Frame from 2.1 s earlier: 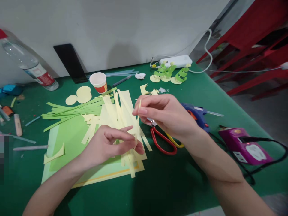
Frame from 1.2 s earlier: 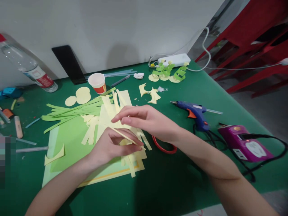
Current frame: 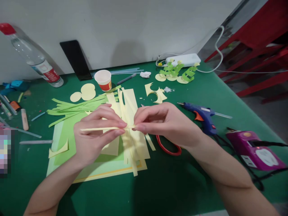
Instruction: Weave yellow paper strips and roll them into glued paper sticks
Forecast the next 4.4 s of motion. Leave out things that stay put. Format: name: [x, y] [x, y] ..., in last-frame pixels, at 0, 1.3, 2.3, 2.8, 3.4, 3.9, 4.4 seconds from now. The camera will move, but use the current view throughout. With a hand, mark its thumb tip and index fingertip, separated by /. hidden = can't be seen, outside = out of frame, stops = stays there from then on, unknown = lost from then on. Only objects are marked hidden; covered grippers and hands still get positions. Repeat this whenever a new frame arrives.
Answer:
rolled yellow paper stick: [108, 128] [119, 132] [122, 130] [122, 128] [125, 132] [120, 130] [124, 123]
left hand: [124, 131]/[129, 128] [131, 135]/[136, 135] [130, 133]/[134, 133] [131, 129]/[135, 130] [133, 133]/[138, 136] [134, 128]/[136, 131] [133, 123]/[133, 126]
right hand: [134, 134]/[135, 131] [144, 129]/[141, 135] [136, 122]/[140, 132] [137, 125]/[138, 130] [136, 124]/[140, 130] [137, 124]/[139, 128] [136, 120]/[136, 123]

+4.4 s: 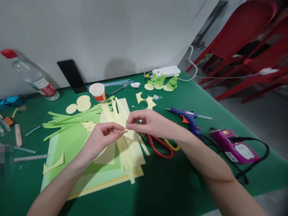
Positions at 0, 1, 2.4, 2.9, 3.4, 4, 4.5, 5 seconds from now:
rolled yellow paper stick: [118, 131] [130, 133] [134, 139] stops
blue hot glue gun: [188, 119] [190, 115] [159, 124] [161, 124] [161, 124] [162, 124] [161, 124] [159, 124]
left hand: [125, 130]/[126, 133] [132, 131]/[133, 133] [136, 140]/[137, 142] stops
right hand: [127, 127]/[128, 131] [187, 121]/[188, 118] [161, 135]/[164, 124] [162, 136]/[166, 125] [164, 135]/[166, 128] [166, 135]/[167, 126] [164, 135]/[167, 126] [163, 135]/[166, 126]

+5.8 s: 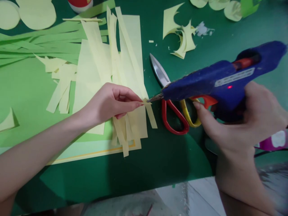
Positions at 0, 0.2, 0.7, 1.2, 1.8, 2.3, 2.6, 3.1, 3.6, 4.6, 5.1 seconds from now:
rolled yellow paper stick: [137, 104] [138, 104] [137, 103] [139, 101] [133, 113] hidden hidden hidden hidden hidden hidden
blue hot glue gun: [224, 80] [231, 78] [231, 79] [282, 56] hidden hidden hidden hidden hidden hidden hidden
left hand: [138, 107]/[144, 108] [138, 107]/[145, 108] [138, 108]/[144, 109] [139, 105]/[143, 106] [151, 121]/[156, 122] unknown
right hand: [190, 105]/[215, 86] [188, 105]/[218, 84] [193, 104]/[220, 86] [221, 85]/[277, 60] [241, 72]/outside unknown

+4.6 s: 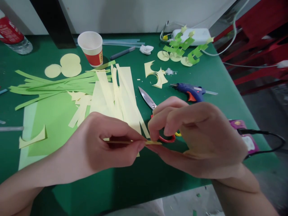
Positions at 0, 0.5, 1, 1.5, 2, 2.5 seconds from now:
left hand: [139, 143]/[142, 154] [141, 144]/[142, 155] [138, 144]/[139, 154] [138, 148]/[142, 160] [136, 145]/[138, 155] [133, 143]/[140, 147]
right hand: [149, 141]/[168, 141] [149, 141]/[166, 141] [150, 140]/[160, 145] [146, 149]/[161, 131] [174, 116]/[173, 124] [174, 121]/[167, 126]

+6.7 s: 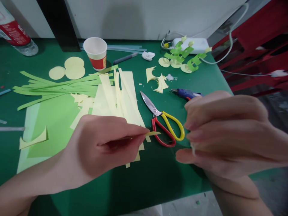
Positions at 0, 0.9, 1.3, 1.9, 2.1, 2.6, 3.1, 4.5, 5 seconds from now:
rolled yellow paper stick: [133, 137] [135, 140] [137, 142] [141, 145] [142, 146] [144, 148] [143, 148] [139, 144] [138, 141]
left hand: [139, 138]/[147, 141] [141, 139]/[153, 140] [145, 145]/[149, 144] [146, 146]/[144, 155] [146, 147]/[151, 152] [148, 146]/[154, 149] [147, 147]/[145, 155] [143, 142]/[131, 158] [143, 140]/[143, 150]
right hand: [173, 158]/[191, 136] [162, 144]/[186, 141] [161, 141]/[184, 152] [157, 136]/[178, 146] [156, 143]/[171, 142] [156, 141]/[163, 153] [156, 147]/[159, 153] [153, 142]/[159, 153] unknown

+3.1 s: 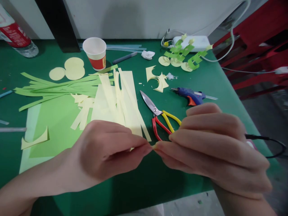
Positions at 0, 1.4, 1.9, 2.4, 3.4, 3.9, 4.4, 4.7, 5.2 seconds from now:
rolled yellow paper stick: [142, 148] [138, 145] [137, 141] [137, 142] [140, 144] [139, 146] [139, 144] [138, 142] [140, 137]
left hand: [147, 147]/[145, 155] [143, 142]/[130, 158] [142, 140]/[143, 150] [145, 144]/[147, 156] [145, 141]/[150, 160] [147, 144]/[150, 161] [146, 143]/[144, 159] [143, 141]/[147, 152] [142, 138]/[148, 143]

